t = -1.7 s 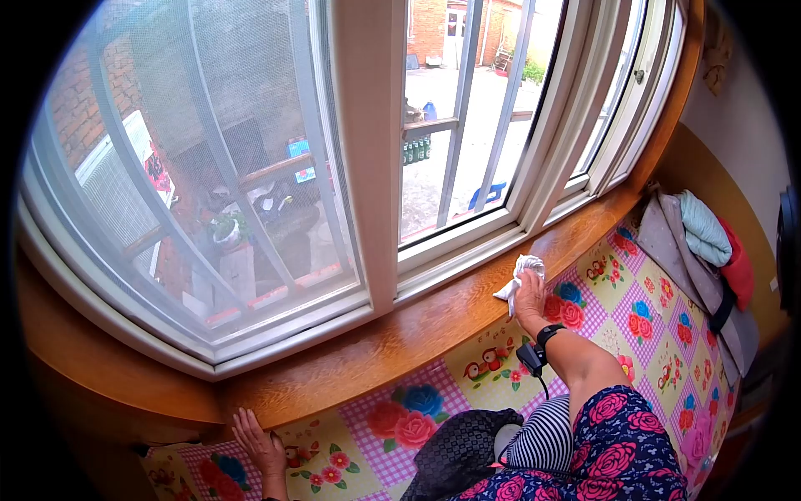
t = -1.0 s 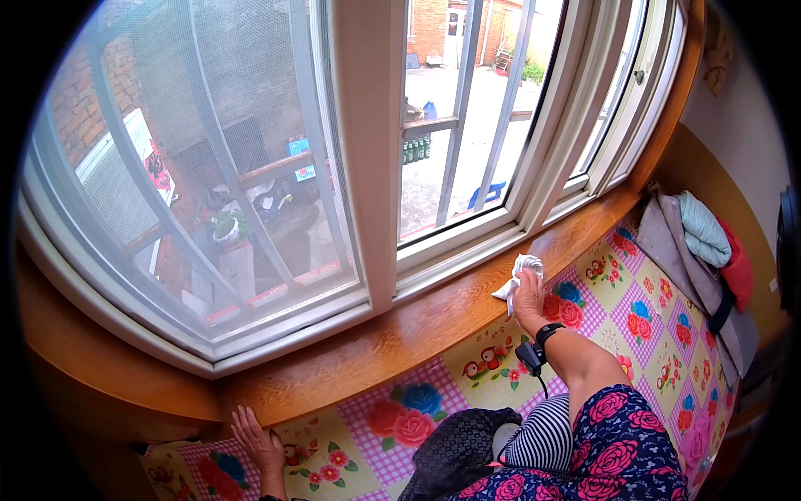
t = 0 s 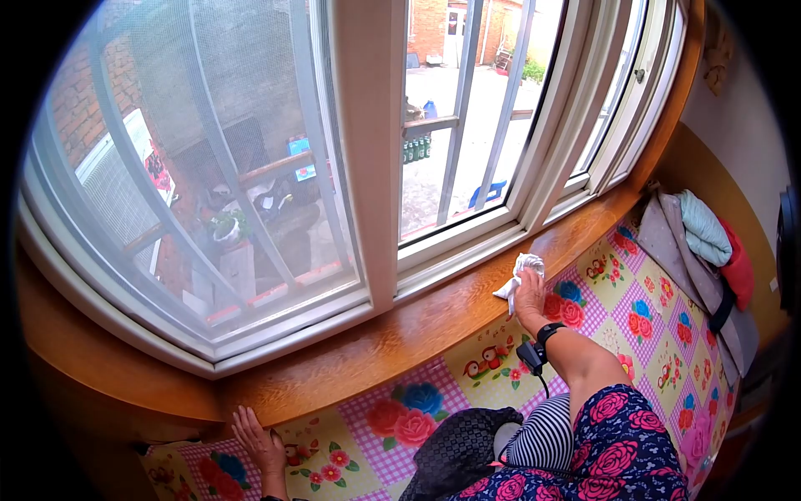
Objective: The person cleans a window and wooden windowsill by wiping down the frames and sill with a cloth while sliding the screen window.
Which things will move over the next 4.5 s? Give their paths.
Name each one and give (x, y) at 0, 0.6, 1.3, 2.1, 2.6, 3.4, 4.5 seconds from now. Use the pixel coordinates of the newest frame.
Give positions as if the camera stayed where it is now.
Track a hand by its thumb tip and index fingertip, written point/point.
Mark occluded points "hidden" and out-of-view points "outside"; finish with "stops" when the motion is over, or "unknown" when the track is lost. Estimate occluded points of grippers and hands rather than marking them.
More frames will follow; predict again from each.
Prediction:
white cloth: (521, 276) (450, 307) (385, 352) (306, 384) (307, 386) (303, 384) (258, 395)
left hand: (269, 434)/(247, 409) (271, 434)/(247, 410) (272, 436)/(247, 410) (274, 436)/(248, 410) (252, 436)/(250, 415) (265, 326)/(291, 296) (264, 402)/(265, 395)
right hand: (520, 285)/(517, 274) (448, 318)/(435, 305) (388, 364)/(363, 353) (309, 396)/(288, 386) (313, 396)/(293, 387) (307, 389)/(291, 369) (330, 357)/(325, 353)

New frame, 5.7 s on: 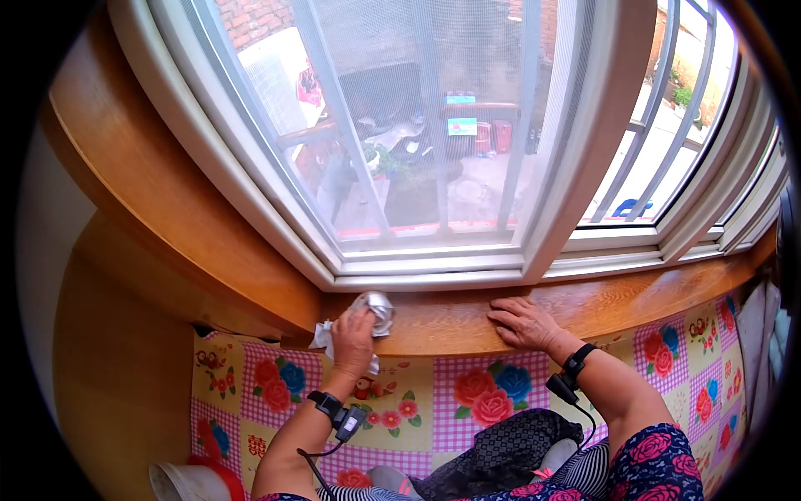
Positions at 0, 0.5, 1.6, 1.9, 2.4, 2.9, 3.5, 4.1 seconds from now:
white cloth: (363, 322) (401, 322) (343, 317) (333, 316) (401, 320) (468, 318) (342, 317) (429, 321)
left hand: (367, 328)/(372, 314) (402, 342)/(410, 320) (346, 326)/(341, 313) (338, 322)/(334, 317) (407, 339)/(410, 315) (468, 343)/(486, 321) (346, 330)/(345, 316) (435, 341)/(437, 316)

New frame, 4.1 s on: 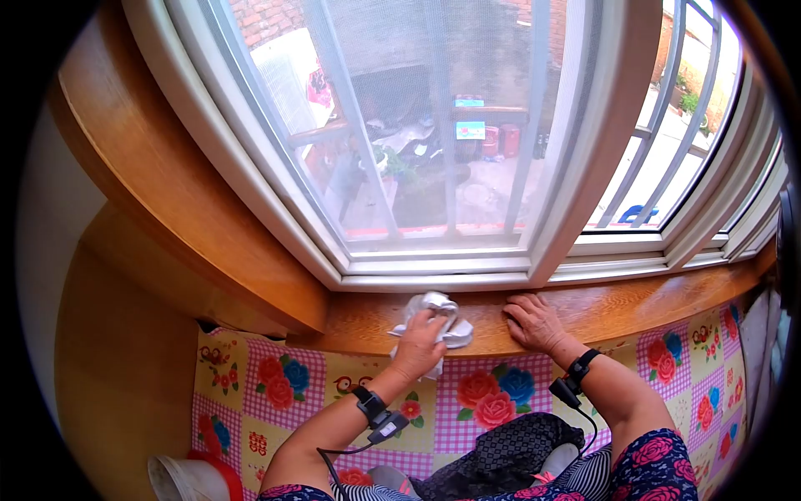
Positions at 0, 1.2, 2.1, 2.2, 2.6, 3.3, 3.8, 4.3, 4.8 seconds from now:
white cloth: (434, 322) (481, 326) (580, 311) (601, 307) stops
left hand: (440, 342)/(443, 317) (469, 329)/(465, 304) (429, 322)/(429, 316) (429, 322)/(430, 317) (435, 325)/(435, 321) stops
right hand: (512, 322)/(508, 309) (514, 316)/(512, 304) (583, 318)/(575, 309) (605, 310)/(599, 302) stops

